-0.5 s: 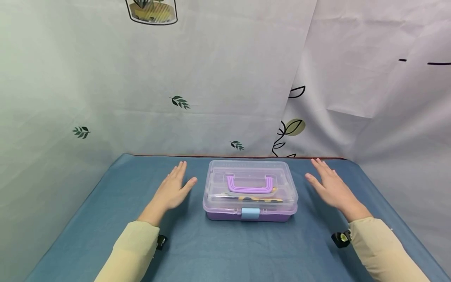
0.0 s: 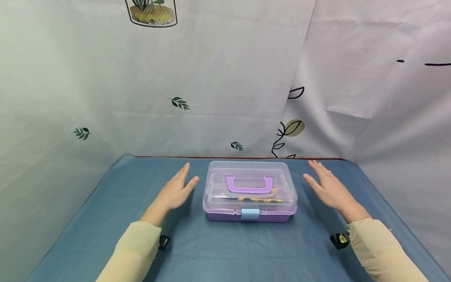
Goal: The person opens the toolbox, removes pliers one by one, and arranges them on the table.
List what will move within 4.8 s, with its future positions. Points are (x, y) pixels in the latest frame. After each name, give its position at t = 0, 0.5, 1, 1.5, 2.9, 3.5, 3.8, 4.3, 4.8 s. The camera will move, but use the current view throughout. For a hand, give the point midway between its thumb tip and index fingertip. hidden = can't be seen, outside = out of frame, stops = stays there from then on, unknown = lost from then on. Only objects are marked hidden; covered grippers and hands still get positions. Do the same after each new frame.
left hand: (189, 171) (192, 171) (196, 171) (202, 173) (207, 178) stops
right hand: (307, 169) (305, 170) (303, 170) (301, 173) (292, 175) (287, 175) (284, 175) (278, 179) (270, 190)

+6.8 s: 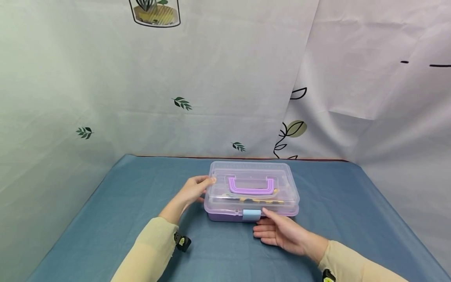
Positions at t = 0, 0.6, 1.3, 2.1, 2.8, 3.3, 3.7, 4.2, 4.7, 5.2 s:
right hand: (258, 220) (255, 218) (253, 212) (254, 209) (254, 212) (253, 215) (254, 219) (254, 225) stops

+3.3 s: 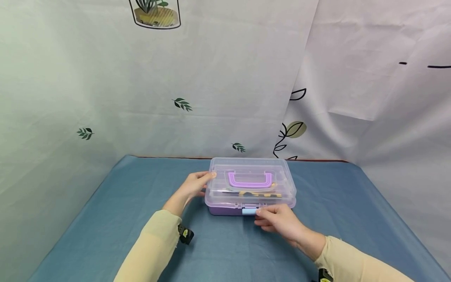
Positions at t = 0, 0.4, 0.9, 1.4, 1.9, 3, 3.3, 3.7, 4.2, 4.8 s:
right hand: (253, 215) (253, 219) (254, 225) (253, 223) (254, 224) (256, 218) (257, 218) (256, 215) (267, 195) (281, 184)

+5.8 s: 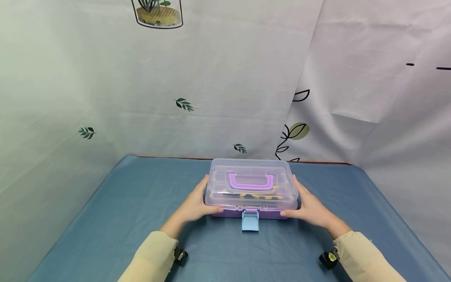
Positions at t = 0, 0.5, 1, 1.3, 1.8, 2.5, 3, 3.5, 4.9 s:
left hand: (212, 192) (213, 193) (212, 189) (212, 186) (211, 181) (208, 175) (209, 170) (209, 167) (210, 151)
right hand: (285, 193) (284, 194) (285, 191) (286, 188) (288, 185) (289, 179) (290, 175) (289, 172) (288, 160)

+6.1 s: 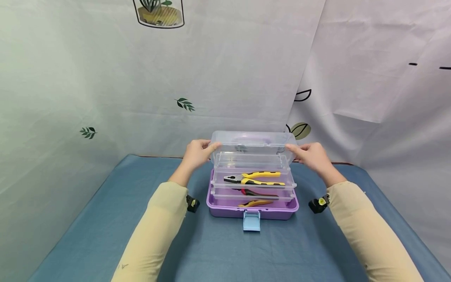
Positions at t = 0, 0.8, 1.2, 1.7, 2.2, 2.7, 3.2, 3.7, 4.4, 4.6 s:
left hand: (213, 141) (215, 138) (216, 137) (210, 133) (208, 134) (208, 140) unknown
right hand: (289, 152) (288, 144) (288, 141) (290, 136) (288, 135) (287, 137) (287, 146) (288, 150) stops

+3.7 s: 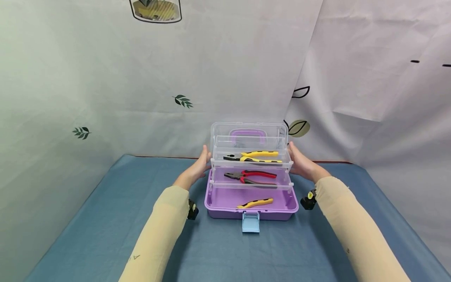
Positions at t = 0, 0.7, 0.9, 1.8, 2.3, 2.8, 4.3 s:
left hand: (204, 149) (206, 153) (207, 154) (205, 156) (205, 169) (206, 177) (205, 193)
right hand: (285, 145) (284, 147) (283, 147) (288, 149) (285, 148) (280, 149) (267, 161)

